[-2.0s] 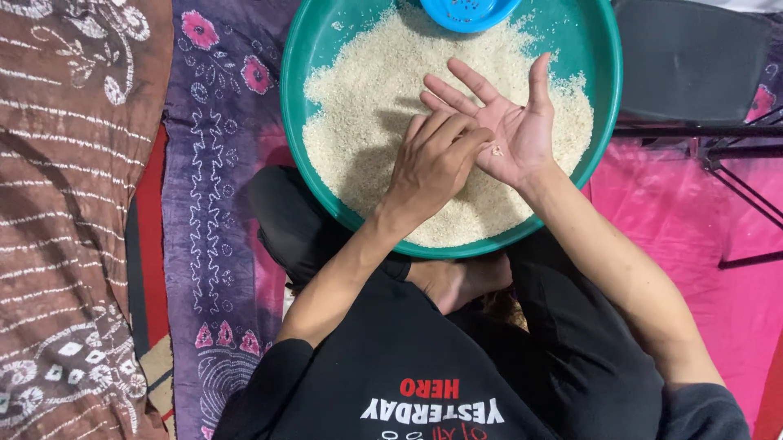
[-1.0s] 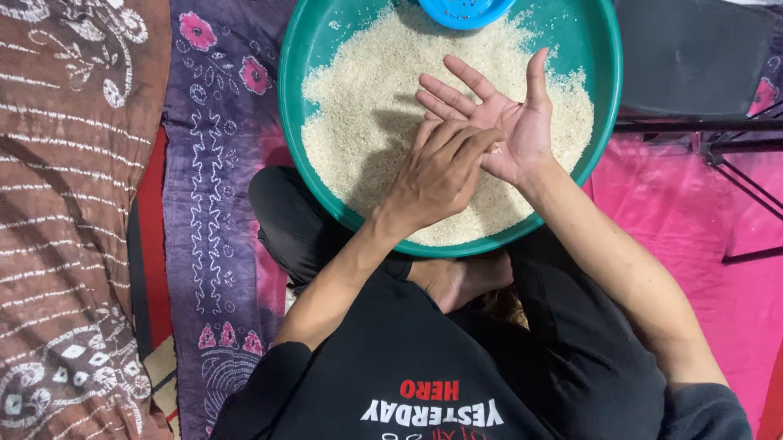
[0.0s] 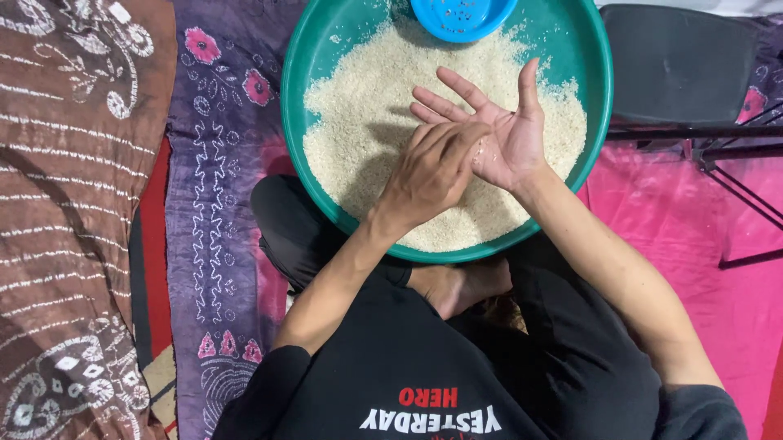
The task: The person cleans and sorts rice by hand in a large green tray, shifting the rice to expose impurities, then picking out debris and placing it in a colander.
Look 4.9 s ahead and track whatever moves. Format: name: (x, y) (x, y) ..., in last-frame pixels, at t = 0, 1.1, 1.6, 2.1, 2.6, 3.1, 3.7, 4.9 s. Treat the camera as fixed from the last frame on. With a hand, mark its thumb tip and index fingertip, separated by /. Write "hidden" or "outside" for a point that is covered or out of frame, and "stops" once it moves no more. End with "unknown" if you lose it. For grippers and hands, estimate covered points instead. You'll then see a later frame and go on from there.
left hand: (468, 151)/(489, 128) (463, 157)/(483, 135) (463, 151)/(483, 133) (467, 154)/(486, 128) (459, 174)/(481, 134) (433, 157)/(441, 129) (419, 156)/(425, 95) (439, 146)/(447, 133)
right hand: (538, 63)/(437, 74) (544, 59)/(444, 65) (544, 59)/(444, 66) (535, 65)/(432, 73) (508, 79)/(410, 104) (452, 110)/(436, 83) (460, 144)/(438, 141) (457, 136)/(455, 129)

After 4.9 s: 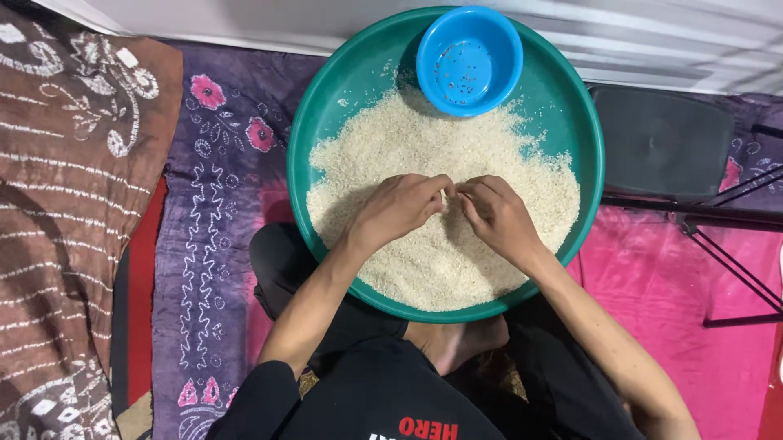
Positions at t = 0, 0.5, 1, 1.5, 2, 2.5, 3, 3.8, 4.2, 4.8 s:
left hand: (441, 209)/(448, 196) (455, 100)/(460, 54) (451, 166)/(461, 158) (376, 178)/(393, 166) (370, 158)/(391, 146) (341, 131)/(367, 119) (345, 145)/(392, 137) (416, 191)/(422, 158) (369, 165)/(393, 141) (425, 211)/(434, 200)
right hand: (458, 199)/(456, 192) (470, 193)/(465, 187) (511, 129)/(506, 113) (438, 200)/(416, 186) (423, 227)/(415, 195) (409, 146)/(403, 129) (402, 129)/(385, 136) (473, 164)/(450, 155) (452, 157)/(418, 154) (476, 191)/(453, 180)

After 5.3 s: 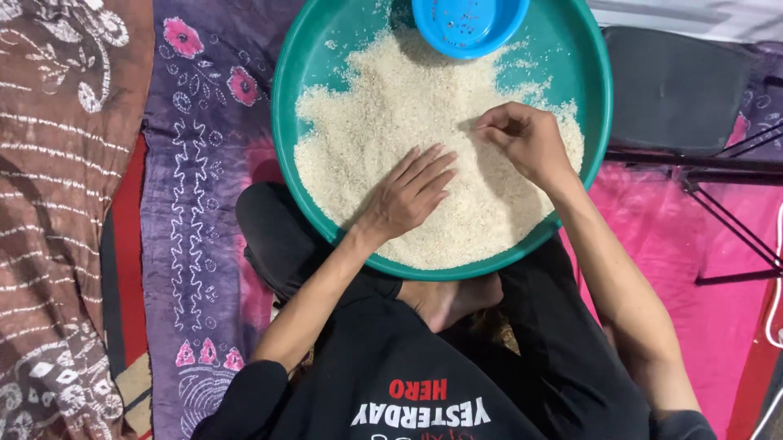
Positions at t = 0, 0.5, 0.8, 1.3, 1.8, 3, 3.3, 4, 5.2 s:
left hand: (453, 194)/(457, 171) (406, 143)/(402, 115) (401, 133)/(391, 100) (403, 137)/(394, 99) (418, 106)/(412, 92) (411, 113)/(392, 112) (377, 101)/(402, 79) (354, 90)/(441, 60) (344, 93)/(425, 52)
right hand: (478, 135)/(477, 123) (483, 138)/(473, 123) (493, 128)/(475, 98) (461, 113)/(465, 54) (451, 118)/(455, 66) (440, 125)/(449, 86) (427, 141)/(430, 101) (430, 154)/(423, 109) (423, 175)/(422, 145)

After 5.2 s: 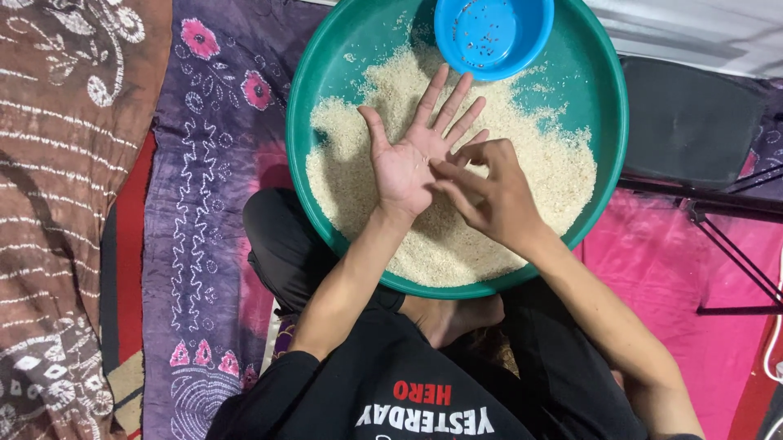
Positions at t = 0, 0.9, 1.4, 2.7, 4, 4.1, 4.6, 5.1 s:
left hand: (360, 105)/(443, 69) (402, 119)/(413, 151) (427, 134)/(429, 134) (391, 164)/(386, 130) (424, 144)/(415, 96) (418, 142)/(422, 104) (380, 124)/(440, 104) (393, 134)/(426, 102)
right hand: (435, 191)/(435, 162) (447, 168)/(452, 158) (460, 162)/(451, 149) (407, 190)/(403, 146) (440, 203)/(429, 196) (459, 179)/(446, 173) (391, 228)/(381, 186) (405, 233)/(395, 178)

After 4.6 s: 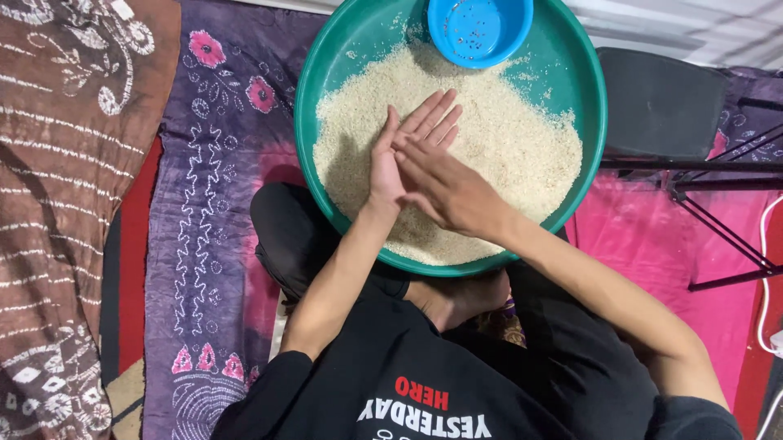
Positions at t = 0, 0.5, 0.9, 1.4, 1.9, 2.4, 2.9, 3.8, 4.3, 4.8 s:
left hand: (386, 104)/(439, 86) (398, 115)/(427, 86) (399, 115)/(429, 89) (378, 107)/(422, 82) (374, 110)/(403, 83) (402, 128)/(412, 98) (413, 142)/(421, 103) (427, 121)/(439, 102) (411, 130)/(429, 115) (434, 162)/(445, 155)
right hand: (401, 197)/(390, 156) (412, 207)/(401, 154) (414, 199)/(414, 139) (414, 212)/(412, 150) (446, 165)/(444, 138) (473, 143)/(464, 119) (471, 129)/(458, 110) (489, 115)/(478, 95) (449, 161)/(435, 151) (467, 142)/(460, 132)

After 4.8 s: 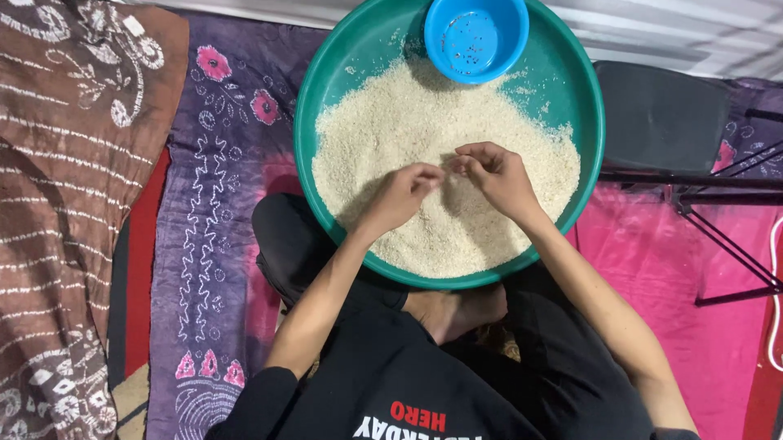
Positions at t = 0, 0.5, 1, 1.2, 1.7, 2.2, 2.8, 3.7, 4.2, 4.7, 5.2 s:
left hand: (429, 182)/(440, 174) (399, 161)/(408, 154) (436, 183)/(437, 172) (427, 165)/(425, 151) (412, 169)/(414, 156) (408, 162)/(415, 156) (414, 160)/(413, 153) (485, 174)/(479, 167) (463, 138)/(471, 141) (373, 124)/(452, 106) (319, 124)/(391, 90)
right hand: (461, 162)/(455, 152) (454, 176)/(450, 169) (460, 184)/(456, 174) (464, 180)/(460, 166) (480, 156)/(473, 142) (466, 170)/(459, 157) (449, 190)/(425, 162) (521, 180)/(518, 152) (506, 168)/(507, 143) (426, 184)/(420, 149) (451, 124)/(437, 132)

